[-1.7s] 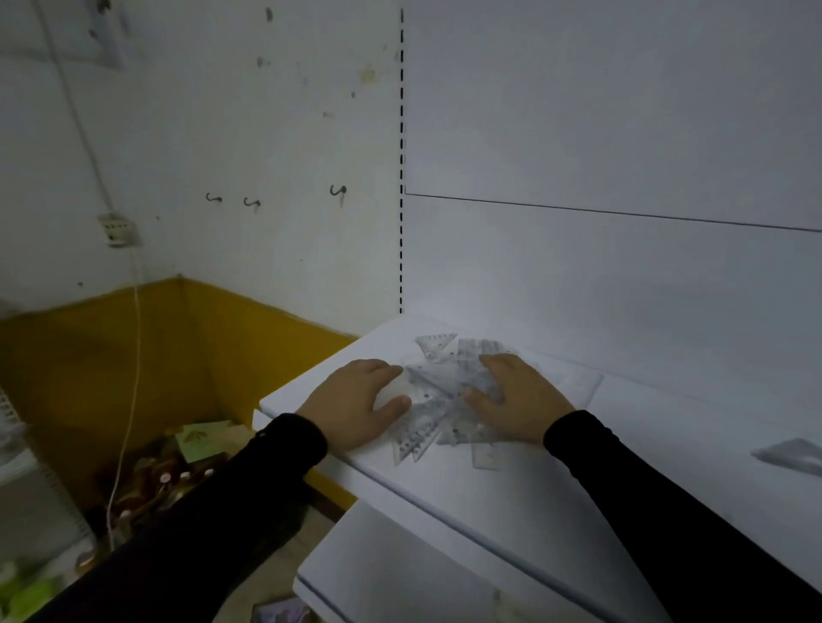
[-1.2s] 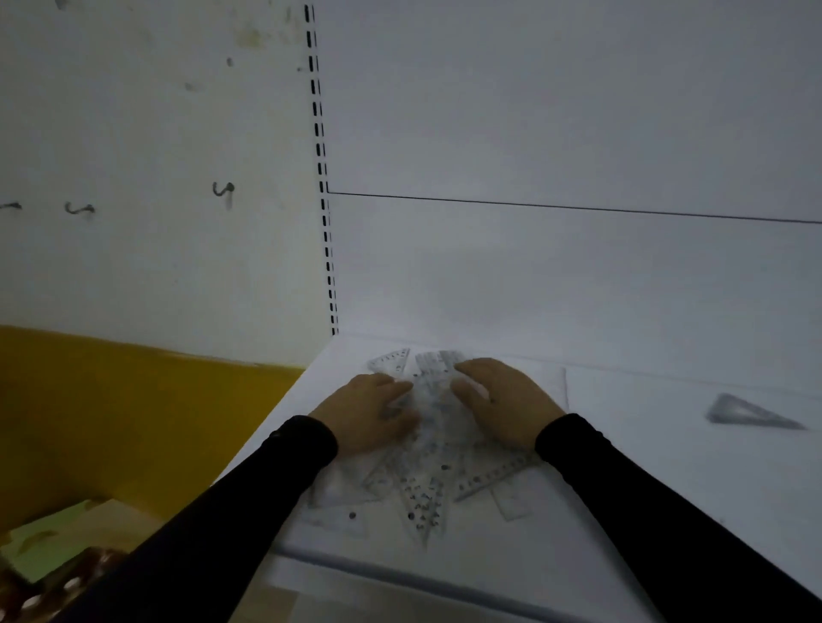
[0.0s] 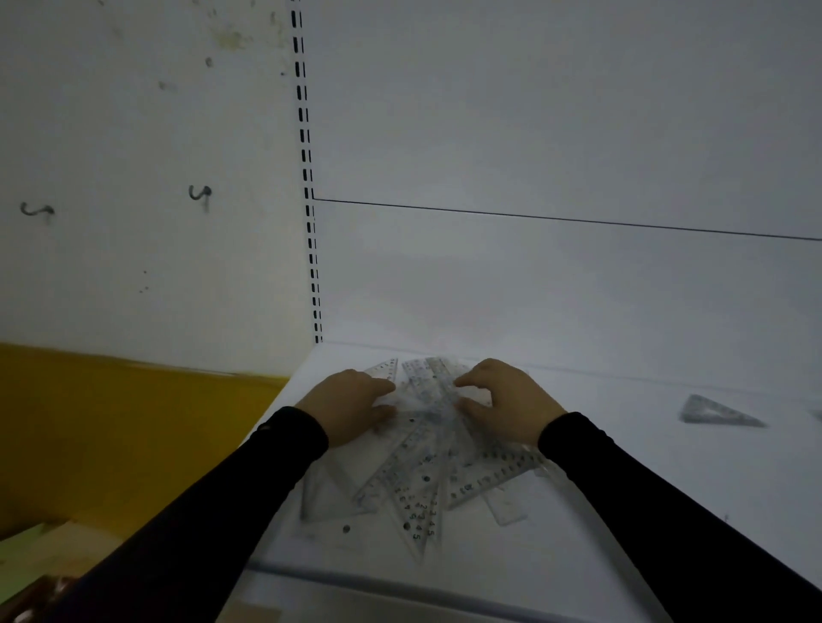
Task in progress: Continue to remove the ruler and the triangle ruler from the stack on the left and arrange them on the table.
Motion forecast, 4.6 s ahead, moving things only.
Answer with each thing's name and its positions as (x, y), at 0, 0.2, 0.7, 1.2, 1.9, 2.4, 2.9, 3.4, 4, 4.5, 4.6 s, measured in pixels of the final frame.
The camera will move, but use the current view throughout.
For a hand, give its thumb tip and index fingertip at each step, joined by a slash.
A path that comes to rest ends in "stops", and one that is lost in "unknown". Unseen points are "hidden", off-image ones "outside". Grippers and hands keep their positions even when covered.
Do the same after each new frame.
clear straight ruler: hidden hidden (435, 418) (430, 409) (564, 396) outside outside outside outside outside outside
small clear isosceles triangle ruler: hidden hidden (389, 397) (383, 381) (452, 366) (688, 436) (758, 437) (723, 408) (712, 411) stops
left hand: (397, 403)/(389, 386) (388, 402)/(381, 384) (392, 414)/(385, 367) (378, 392)/(372, 352) (443, 370)/(439, 340) (687, 443)/(668, 398) (768, 449)/(729, 417) (731, 418)/(690, 423) outside outside outside
right hand: (456, 396)/(454, 379) (435, 423)/(427, 388) (446, 421)/(449, 410) (459, 416)/(450, 391) (605, 430)/(609, 404) outside outside outside outside outside outside

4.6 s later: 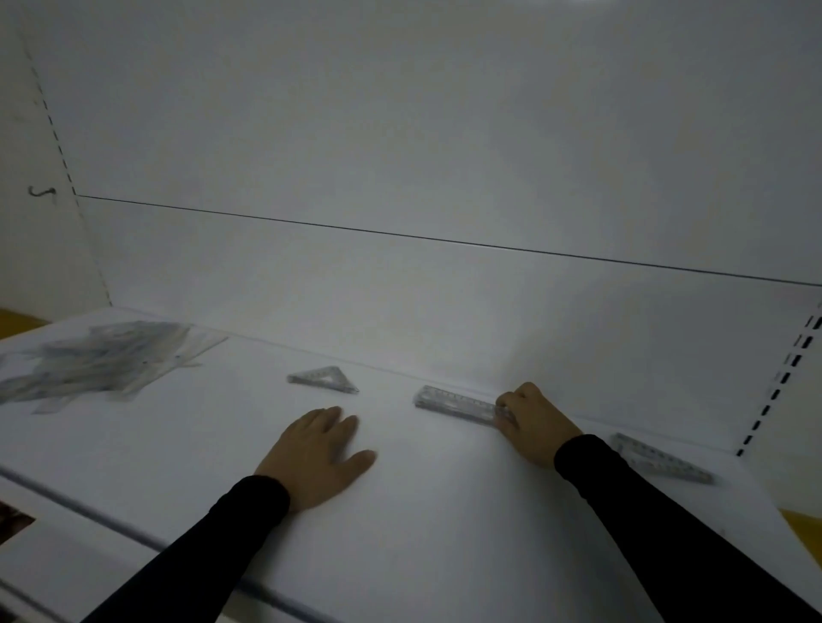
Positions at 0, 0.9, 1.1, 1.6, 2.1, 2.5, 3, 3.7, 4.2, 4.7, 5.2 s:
clear straight ruler: (474, 403) (489, 412) stops
small clear isosceles triangle ruler: hidden hidden hidden hidden (46, 338) (59, 342) (115, 324) (159, 345) (173, 335) (176, 333) (160, 330)
clear straight ruler: hidden hidden hidden hidden hidden hidden hidden hidden hidden (159, 341) (142, 327)
left hand: (376, 456)/(357, 409) (153, 427)/(147, 392) outside/(27, 399) outside outside outside/(18, 329) (56, 339)/(86, 318) (107, 350)/(138, 342) (138, 331)/(167, 318) (139, 338)/(155, 337) (106, 336)/(136, 326)
right hand: (497, 412)/(501, 412) (299, 427)/(318, 383) (179, 428)/(218, 381) outside/(55, 361) (41, 341)/(69, 318) (55, 350)/(79, 337) (110, 333)/(131, 307) (155, 348)/(187, 328) (168, 341)/(198, 320) (169, 338)/(197, 318) (152, 334)/(182, 313)

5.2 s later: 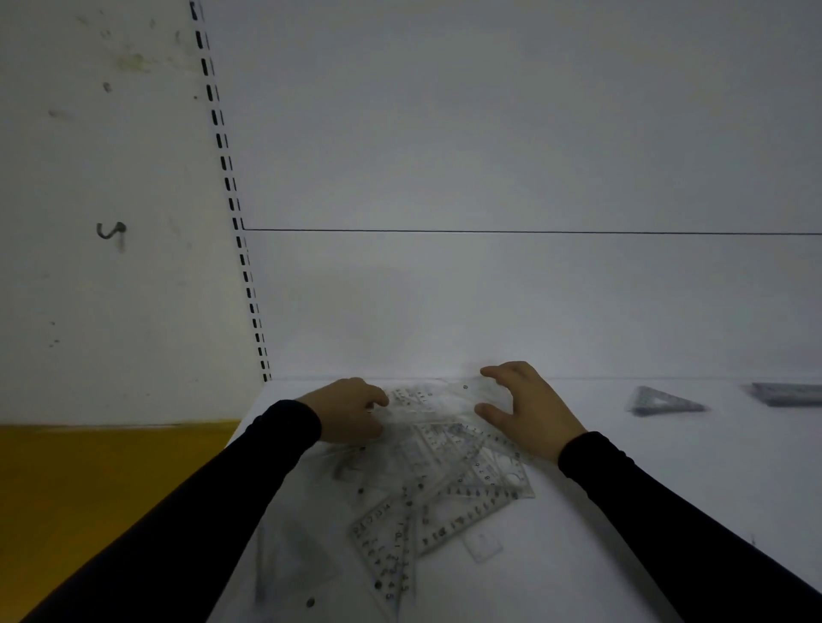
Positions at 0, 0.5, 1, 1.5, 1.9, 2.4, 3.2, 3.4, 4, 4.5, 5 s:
small clear isosceles triangle ruler: (469, 394) (521, 410) (694, 459) (741, 448) (662, 398) stops
clear straight ruler: (417, 397) (427, 395) (562, 410) (614, 418) (582, 394) (643, 376) (819, 393) (806, 394) (791, 391) stops
left hand: (385, 421)/(389, 397) (382, 416)/(381, 395) (541, 429)/(530, 406) (620, 447)/(607, 425) (579, 415)/(573, 396) (654, 398)/(642, 381) outside/(805, 378) outside/(798, 383) outside/(796, 367) outside/(752, 398) (748, 603)/(578, 533)
right hand: (476, 402)/(481, 366) (542, 431)/(548, 391) (733, 484)/(736, 441) (785, 466)/(766, 424) (688, 408)/(680, 388) (751, 400)/(733, 377) outside outside outside outside (783, 496)/(715, 419)

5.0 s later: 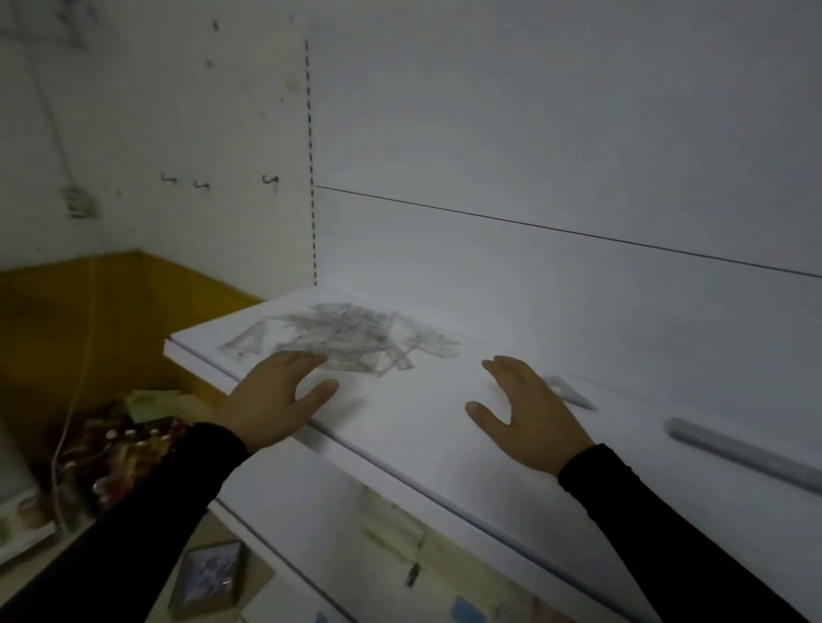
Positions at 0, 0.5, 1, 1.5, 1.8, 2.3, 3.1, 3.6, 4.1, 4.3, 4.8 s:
long clear triangle ruler: hidden (258, 351) (258, 351) (238, 333) (242, 321) (281, 306) (335, 316) (319, 313) (323, 313) (338, 321) (428, 375)
clear straight ruler: hidden hidden hidden hidden hidden hidden hidden (374, 330) (378, 290) (397, 320) (526, 434)
left hand: (339, 380)/(328, 353) (227, 350)/(232, 333) (251, 326)/(241, 318) (236, 310)/(235, 312) (234, 296)/(244, 301) (263, 309)/(279, 287) (317, 308)/(330, 292) (300, 308)/(315, 287) (303, 308)/(318, 286) (317, 318)/(334, 292) (409, 376)/(431, 346)
right hand: (467, 402)/(483, 357) (308, 356)/(339, 327) (291, 318)/(307, 300) (290, 312)/(308, 320) (287, 316)/(303, 319) (345, 310)/(364, 300) (379, 341)/(401, 344) (372, 325)/(383, 330) (383, 300)/(398, 292) (406, 340)/(419, 328) (539, 472)/(555, 456)

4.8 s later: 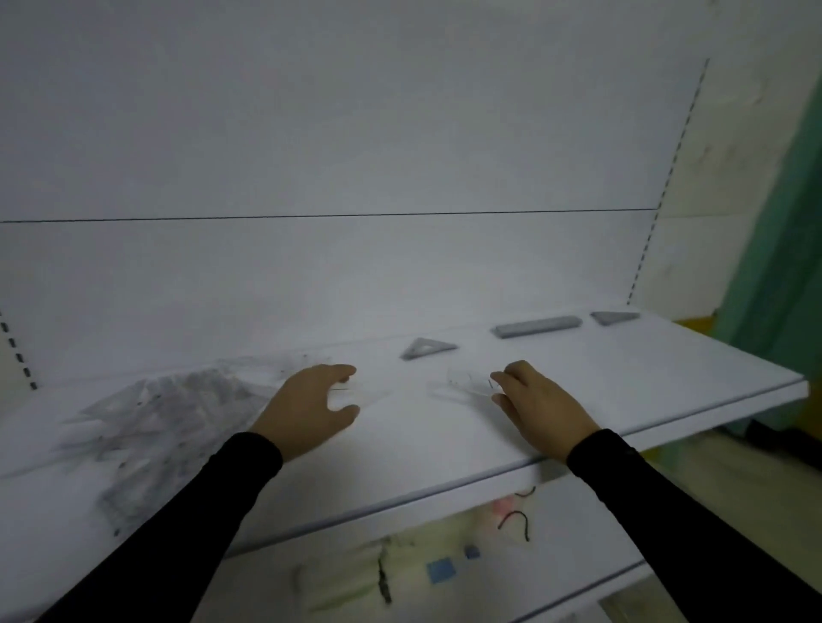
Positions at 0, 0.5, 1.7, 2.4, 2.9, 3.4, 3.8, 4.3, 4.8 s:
long clear triangle ruler: (355, 394) (508, 367) (539, 335) (551, 331) (601, 306) (636, 306) (629, 310) (647, 305) (647, 305)
clear straight ruler: (478, 384) (617, 359) (567, 306) (569, 309) (588, 308) stops
left hand: (357, 404)/(354, 363) (504, 377)/(492, 343) (527, 350)/(503, 324) (534, 347)/(513, 319) (594, 315)/(580, 292) (630, 310)/(616, 293) (623, 317)/(609, 303) (622, 305)/(606, 289) (609, 329)/(547, 323)
right hand: (499, 404)/(500, 386) (617, 376)/(614, 366) (542, 319)/(525, 308) (544, 320)/(529, 309) (656, 317)/(654, 298) (685, 329)/(671, 321) (689, 327)/(671, 319) (673, 329)/(669, 315) (645, 319)/(598, 298)

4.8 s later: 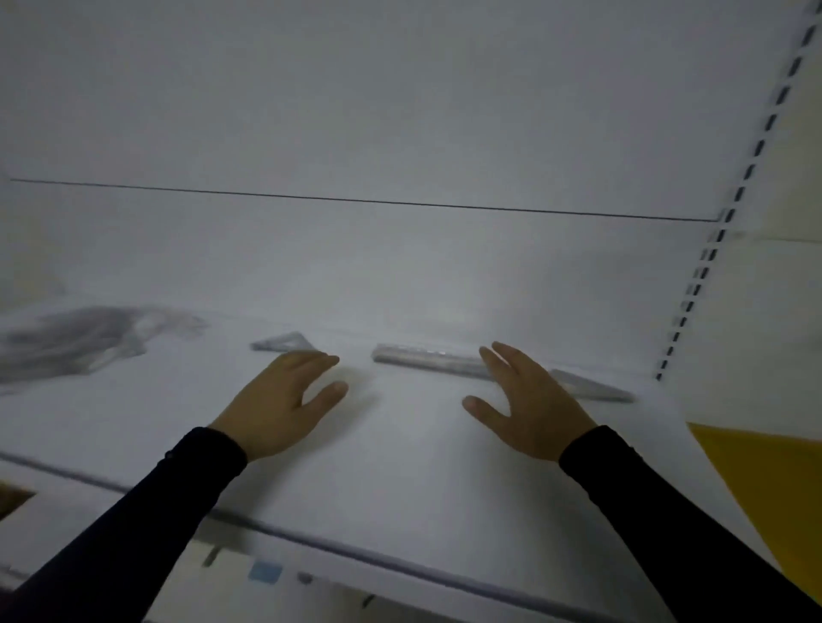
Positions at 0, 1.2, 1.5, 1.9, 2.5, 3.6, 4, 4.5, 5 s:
long clear triangle ruler: hidden outside outside outside outside outside outside outside (66, 360)
clear straight ruler: hidden hidden hidden hidden hidden (99, 333) (106, 309) (104, 328) (192, 386)
left hand: (344, 387)/(341, 355) outside outside outside outside outside outside outside/(17, 317) (58, 380)/(89, 342)
right hand: (471, 398)/(482, 346) outside/(7, 334) (32, 333)/(64, 309) (101, 321)/(120, 325) (90, 324)/(103, 324) (95, 324)/(111, 325) (108, 307)/(117, 302) (88, 348)/(118, 328) (173, 412)/(213, 390)

